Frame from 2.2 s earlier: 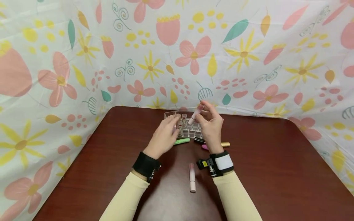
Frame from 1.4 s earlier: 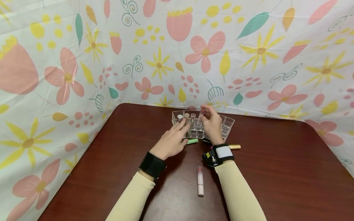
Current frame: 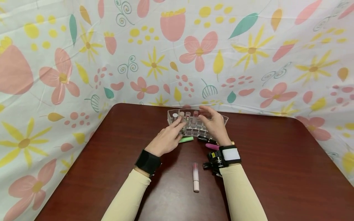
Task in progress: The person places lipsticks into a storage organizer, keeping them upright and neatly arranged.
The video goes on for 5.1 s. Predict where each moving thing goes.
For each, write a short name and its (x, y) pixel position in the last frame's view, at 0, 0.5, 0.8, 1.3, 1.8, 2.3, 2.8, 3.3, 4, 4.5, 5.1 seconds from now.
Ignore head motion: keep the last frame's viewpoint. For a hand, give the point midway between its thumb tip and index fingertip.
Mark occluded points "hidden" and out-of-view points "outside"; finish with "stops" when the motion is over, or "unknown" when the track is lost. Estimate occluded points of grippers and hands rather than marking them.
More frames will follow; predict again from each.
pink gradient lipstick tube: (196, 177) (196, 177) (196, 177) (196, 177) (197, 171) (198, 165) (195, 163) (197, 140) (204, 131) (207, 132) (212, 130)
left hand: (190, 129) (189, 128) (190, 130) (207, 155) (209, 179) (201, 167) (199, 163) (198, 142) (205, 134) (207, 134) (212, 134)
right hand: (205, 111) (209, 111) (211, 113) (202, 142) (200, 168) (205, 164) (203, 164) (207, 142) (230, 132) (225, 136) (236, 132)

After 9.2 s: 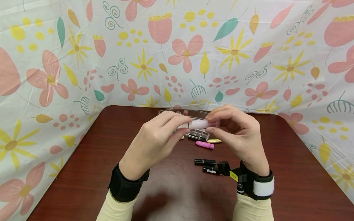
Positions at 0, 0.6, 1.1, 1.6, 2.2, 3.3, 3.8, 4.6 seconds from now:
pink gradient lipstick tube: (196, 125) (196, 124) (197, 123) (196, 116) (193, 113) (189, 116) stops
left hand: (195, 127) (194, 126) (195, 126) (198, 128) (193, 126) (185, 123) stops
right hand: (214, 127) (214, 126) (215, 124) (209, 108) (200, 104) (194, 113) (194, 114) (202, 109)

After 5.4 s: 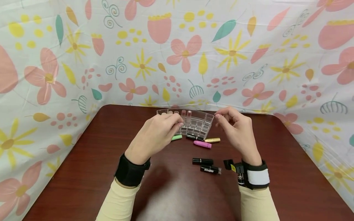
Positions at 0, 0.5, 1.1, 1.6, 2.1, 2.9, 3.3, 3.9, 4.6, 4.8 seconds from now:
black lipstick with gold band: (202, 161) (202, 161) (202, 161) (204, 162) (203, 162) (200, 140) (202, 126) stops
left hand: (187, 125) (189, 132) (207, 152) (204, 161) (204, 162) (200, 140) (199, 125) stops
right hand: (221, 116) (225, 134) (212, 156) (212, 160) (213, 162) (209, 141) (212, 130) (211, 126) (217, 126) (216, 127)

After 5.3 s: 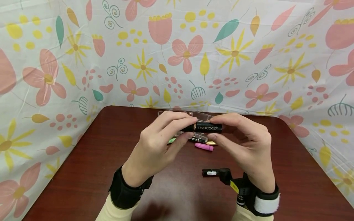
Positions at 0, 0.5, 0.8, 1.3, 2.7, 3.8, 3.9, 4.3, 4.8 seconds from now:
black lipstick with gold band: (201, 127) (201, 126) (200, 126) (195, 128) (196, 121) (194, 120) (193, 120) (192, 121) (194, 117)
left hand: (200, 128) (199, 127) (199, 128) (194, 119) (203, 123) (203, 120) (202, 120) (202, 121) (193, 119)
right hand: (215, 130) (216, 130) (215, 130) (208, 125) (206, 115) (198, 120) (198, 119) (197, 119) (201, 115)

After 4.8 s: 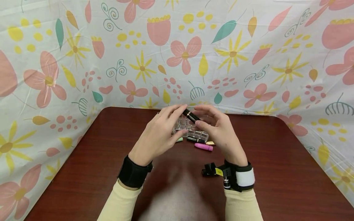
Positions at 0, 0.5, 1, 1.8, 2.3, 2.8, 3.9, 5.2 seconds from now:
left hand: (192, 119) (190, 126) (190, 126) (183, 132) (182, 134) (182, 134) (181, 126) (178, 133)
right hand: (200, 115) (203, 112) (196, 116) (204, 113) (201, 115) (199, 117) (212, 110) (188, 123)

